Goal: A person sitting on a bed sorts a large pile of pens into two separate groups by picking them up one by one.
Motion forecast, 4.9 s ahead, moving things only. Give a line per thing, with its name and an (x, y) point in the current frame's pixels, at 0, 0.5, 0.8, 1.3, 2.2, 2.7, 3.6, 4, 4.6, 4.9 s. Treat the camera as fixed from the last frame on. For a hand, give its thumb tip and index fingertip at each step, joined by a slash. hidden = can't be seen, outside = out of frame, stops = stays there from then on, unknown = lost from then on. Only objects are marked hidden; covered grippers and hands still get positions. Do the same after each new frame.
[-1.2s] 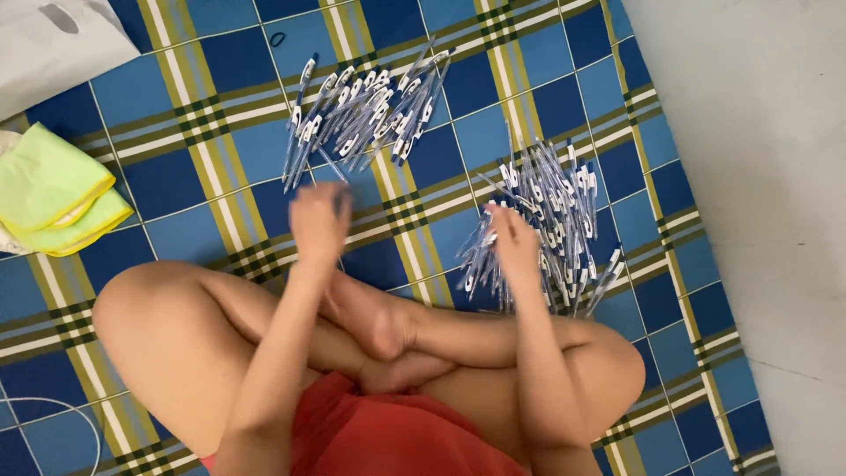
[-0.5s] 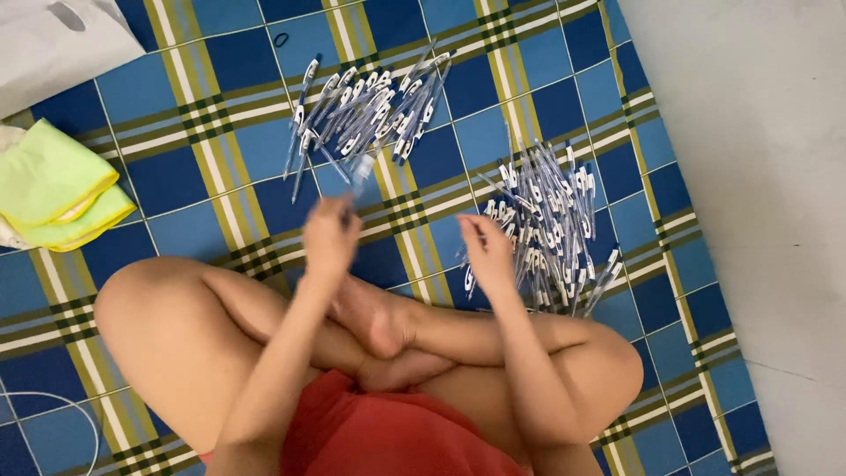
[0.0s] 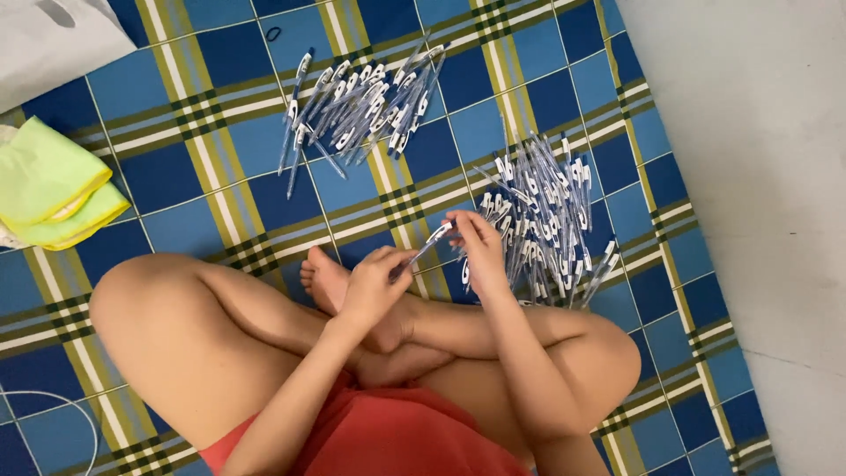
clear pen with white clip: (423, 249) (420, 258) (419, 238) (404, 230) (389, 230) (396, 246) (407, 249) (412, 253) (414, 253) (418, 255)
blue pen push-button cap: (451, 222) (487, 213) (457, 245) (453, 244) (471, 236) (470, 235) (468, 234) (454, 237) (452, 243) (452, 236)
left hand: (409, 266)/(417, 256) (403, 276)/(411, 264) (401, 241)/(403, 238) (392, 227)/(397, 227) (364, 233)/(375, 235) (374, 249)/(386, 245) (388, 257)/(399, 254) (396, 260)/(407, 255) (398, 258)/(408, 254) (395, 259)/(407, 271)
right hand: (459, 214)/(449, 213) (509, 205)/(494, 201) (457, 230)/(440, 226) (452, 222)/(436, 227) (471, 214)/(466, 219) (495, 212)/(482, 217) (486, 222)/(481, 213) (469, 229)/(467, 224) (457, 229)/(458, 246) (463, 225)/(453, 219)

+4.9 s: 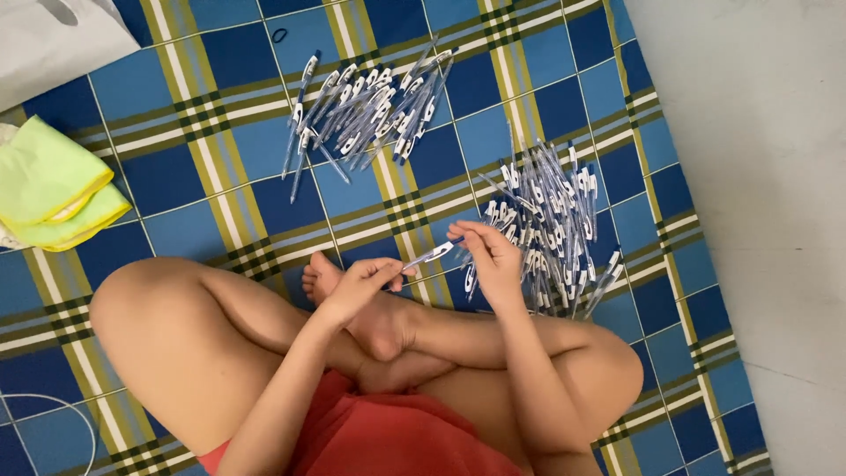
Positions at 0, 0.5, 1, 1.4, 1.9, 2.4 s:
left hand: (399, 263)/(410, 275) (404, 271)/(415, 264) (401, 265)/(414, 272) (403, 264)/(415, 278) (406, 268)/(420, 267) (415, 276)/(418, 264)
right hand: (467, 230)/(458, 224) (469, 232)/(461, 228) (471, 231)/(469, 220) (470, 234)/(474, 223) (474, 231)/(476, 236) (457, 238)/(464, 252)

